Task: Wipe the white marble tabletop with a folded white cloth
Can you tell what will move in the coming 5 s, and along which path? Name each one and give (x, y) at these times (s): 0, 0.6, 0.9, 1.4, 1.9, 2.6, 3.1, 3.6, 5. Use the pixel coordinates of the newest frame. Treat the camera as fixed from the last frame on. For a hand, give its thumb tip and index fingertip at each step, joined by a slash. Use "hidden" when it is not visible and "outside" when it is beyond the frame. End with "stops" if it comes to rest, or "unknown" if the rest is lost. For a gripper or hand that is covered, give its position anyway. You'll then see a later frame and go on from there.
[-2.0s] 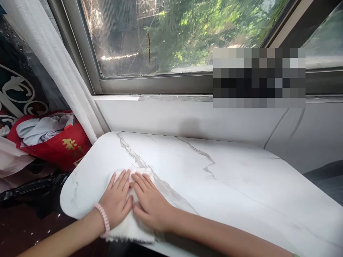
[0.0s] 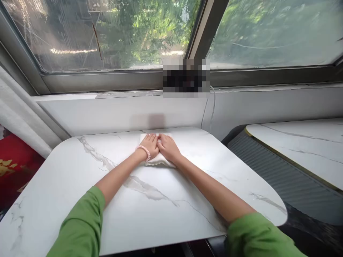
folded white cloth: (158, 150) (154, 140) (158, 149) (199, 210) (192, 177) (175, 139) (184, 152) (240, 197) (198, 138)
left hand: (158, 145)/(157, 136) (155, 135)/(154, 129) (160, 147)/(159, 137) (214, 215)/(206, 186) (200, 176)/(198, 160) (177, 135)/(178, 130) (188, 149)/(186, 140) (258, 202)/(250, 184) (204, 134)/(203, 128)
right hand: (159, 142)/(155, 140) (157, 133)/(154, 131) (160, 143)/(157, 135) (206, 203)/(199, 180) (198, 168)/(188, 153) (177, 132)/(171, 126) (190, 150)/(183, 139) (256, 198)/(242, 178) (205, 132)/(198, 127)

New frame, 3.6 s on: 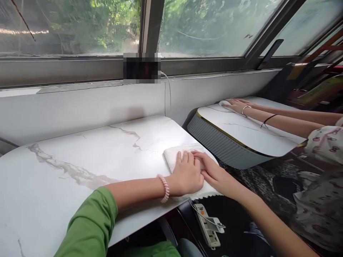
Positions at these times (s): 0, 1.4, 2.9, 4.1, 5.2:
folded white cloth: (190, 171) (160, 126) (155, 139) (151, 149) (127, 144)
left hand: (201, 172)/(196, 158) (165, 122)/(164, 117) (160, 131)/(158, 124) (156, 146)/(155, 135) (130, 141)/(131, 132)
right hand: (200, 168)/(191, 155) (165, 121)/(159, 117) (159, 129)/(154, 124) (157, 142)/(152, 135) (131, 138)/(128, 131)

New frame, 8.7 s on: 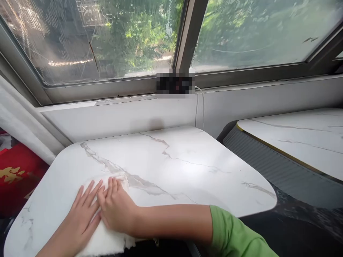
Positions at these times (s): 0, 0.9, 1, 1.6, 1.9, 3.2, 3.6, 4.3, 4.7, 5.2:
folded white cloth: (105, 216) (104, 148) (103, 149) (70, 196) (38, 226) (88, 159) (96, 180) (107, 194) (114, 149) (121, 157)
left hand: (99, 216)/(109, 193) (104, 141)/(108, 138) (104, 142)/(107, 139) (62, 194)/(68, 175) (24, 245)/(33, 220) (85, 153)/(88, 148) (92, 174)/(96, 165) (108, 185)/(110, 171) (114, 141)/(116, 138) (123, 151)/(123, 146)
right hand: (99, 213)/(101, 188) (105, 142)/(107, 135) (105, 143)/(108, 135) (63, 197)/(68, 171) (23, 242)/(28, 205) (85, 157)/(86, 146) (92, 180)/(93, 163) (106, 193)/(105, 172) (113, 147)/(114, 137) (122, 156)/(120, 145)

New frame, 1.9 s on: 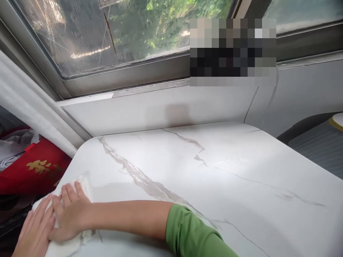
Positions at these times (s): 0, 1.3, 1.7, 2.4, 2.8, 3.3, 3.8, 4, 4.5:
folded white cloth: (62, 218) (105, 154) (113, 180) (125, 199) (132, 146) (140, 156) (182, 217) (182, 215) (167, 153)
left hand: (53, 230)/(57, 211) (103, 148)/(106, 143) (109, 173)/(113, 163) (127, 190)/(128, 172) (133, 137)/(134, 133) (142, 150)/(143, 143) (196, 219)/(189, 189) (188, 205)/(186, 183) (164, 146)/(167, 137)
right hand: (48, 234)/(53, 197) (102, 152)/(104, 141) (109, 180)/(110, 161) (124, 199)/(123, 173) (132, 143)/(132, 132) (141, 156)/(139, 141) (188, 216)/(176, 184) (184, 212)/(175, 180) (169, 149)/(164, 135)

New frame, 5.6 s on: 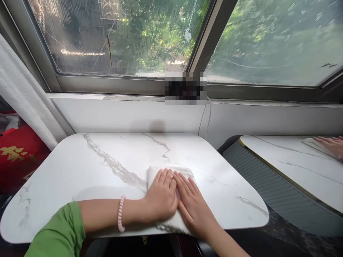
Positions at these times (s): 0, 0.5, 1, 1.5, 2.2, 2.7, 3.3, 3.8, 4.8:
folded white cloth: (173, 198) (170, 175) (161, 142) (163, 147) (201, 194) (176, 148) (175, 143) (225, 195) (198, 148)
left hand: (179, 193)/(177, 175) (173, 168)/(174, 158) (161, 136)/(163, 133) (165, 142)/(165, 137) (207, 193)/(207, 178) (179, 143)/(180, 138) (178, 139)/(179, 135) (236, 196)/(229, 177) (202, 143)/(202, 139)
right hand: (177, 195)/(173, 175) (175, 172)/(170, 154) (164, 138)/(161, 131) (169, 145)/(165, 136) (209, 195)/(203, 173) (182, 146)/(178, 136) (181, 142)/(177, 134) (235, 197)/(228, 176) (204, 146)/(197, 137)

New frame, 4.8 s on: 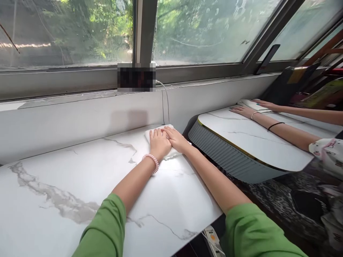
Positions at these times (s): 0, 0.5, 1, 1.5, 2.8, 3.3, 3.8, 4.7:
folded white cloth: (163, 142) (159, 136) (159, 140) (172, 169) (129, 146) (126, 148) (140, 211) (105, 155)
left hand: (165, 138)/(165, 132) (160, 129)/(160, 126) (162, 136)/(160, 130) (178, 164)/(174, 152) (130, 142)/(131, 134) (126, 144)/(126, 136) (143, 205)/(143, 181) (103, 150)/(106, 142)
right hand: (168, 139)/(161, 130) (163, 131)/(155, 124) (164, 137)/(156, 129) (179, 166)/(170, 151) (134, 143)/(128, 134) (129, 146)/(126, 137) (145, 207)/(138, 183) (108, 151)/(105, 142)

